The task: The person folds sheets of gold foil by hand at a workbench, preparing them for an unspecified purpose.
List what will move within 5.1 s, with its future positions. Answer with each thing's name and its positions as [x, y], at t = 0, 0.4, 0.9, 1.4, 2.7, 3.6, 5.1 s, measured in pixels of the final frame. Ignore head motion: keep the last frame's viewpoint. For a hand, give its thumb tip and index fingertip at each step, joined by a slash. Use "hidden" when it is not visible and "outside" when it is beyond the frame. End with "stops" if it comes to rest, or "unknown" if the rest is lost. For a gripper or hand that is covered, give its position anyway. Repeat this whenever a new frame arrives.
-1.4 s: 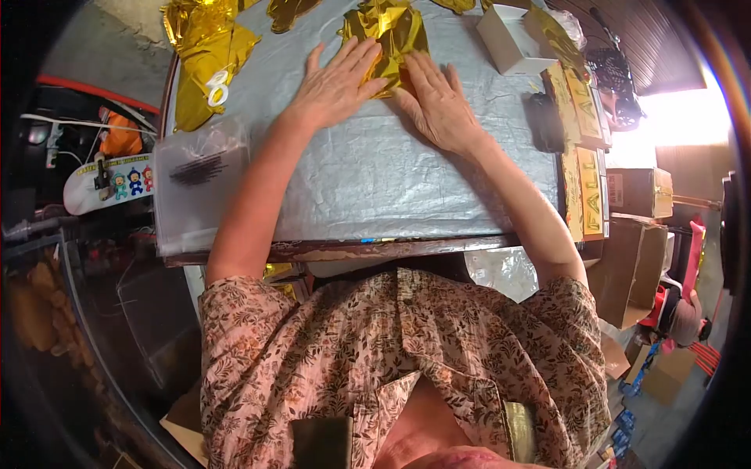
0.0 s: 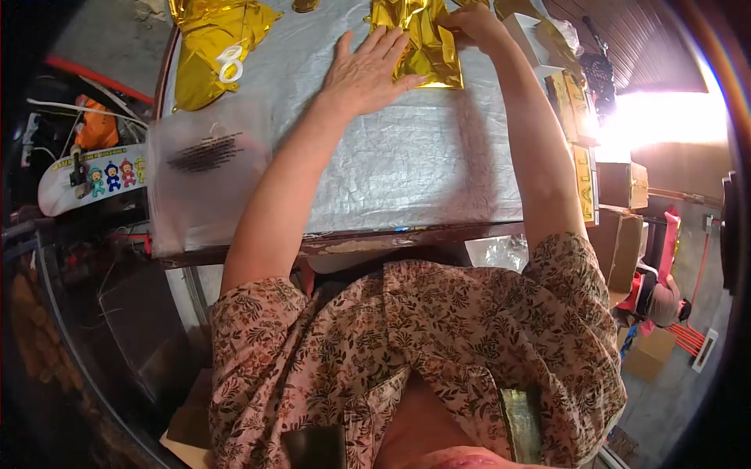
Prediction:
gold foil balloon: [420, 38] [422, 30] [432, 130] [425, 140] [425, 133] stops
left hand: [419, 79]/[399, 33] [405, 45]/outside [377, 100]/[399, 77] [380, 112]/[400, 81] [367, 94]/[393, 73] [446, 107]/[462, 87] [431, 74]/[438, 29]
right hand: [437, 23]/[445, 30] [452, 8]/[451, 13] [473, 129]/[471, 118] [465, 144]/[461, 135] [466, 143]/[460, 134] [472, 143]/[467, 135] [475, 142]/[466, 131]

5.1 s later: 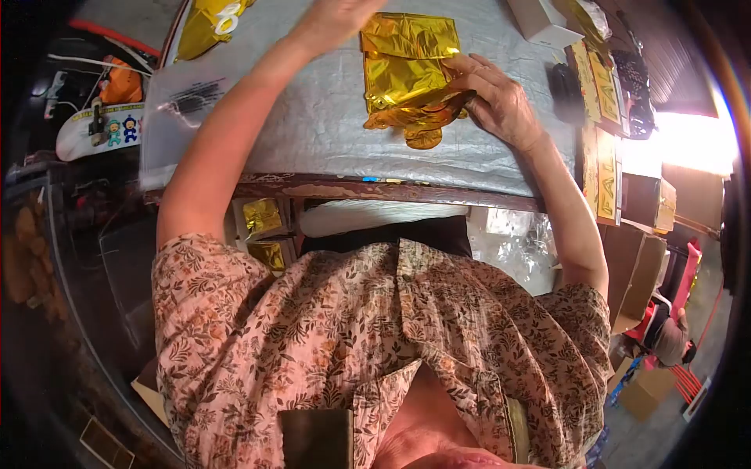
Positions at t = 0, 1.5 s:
left hand: [402, 7]/outside [369, 92]/[373, 85]

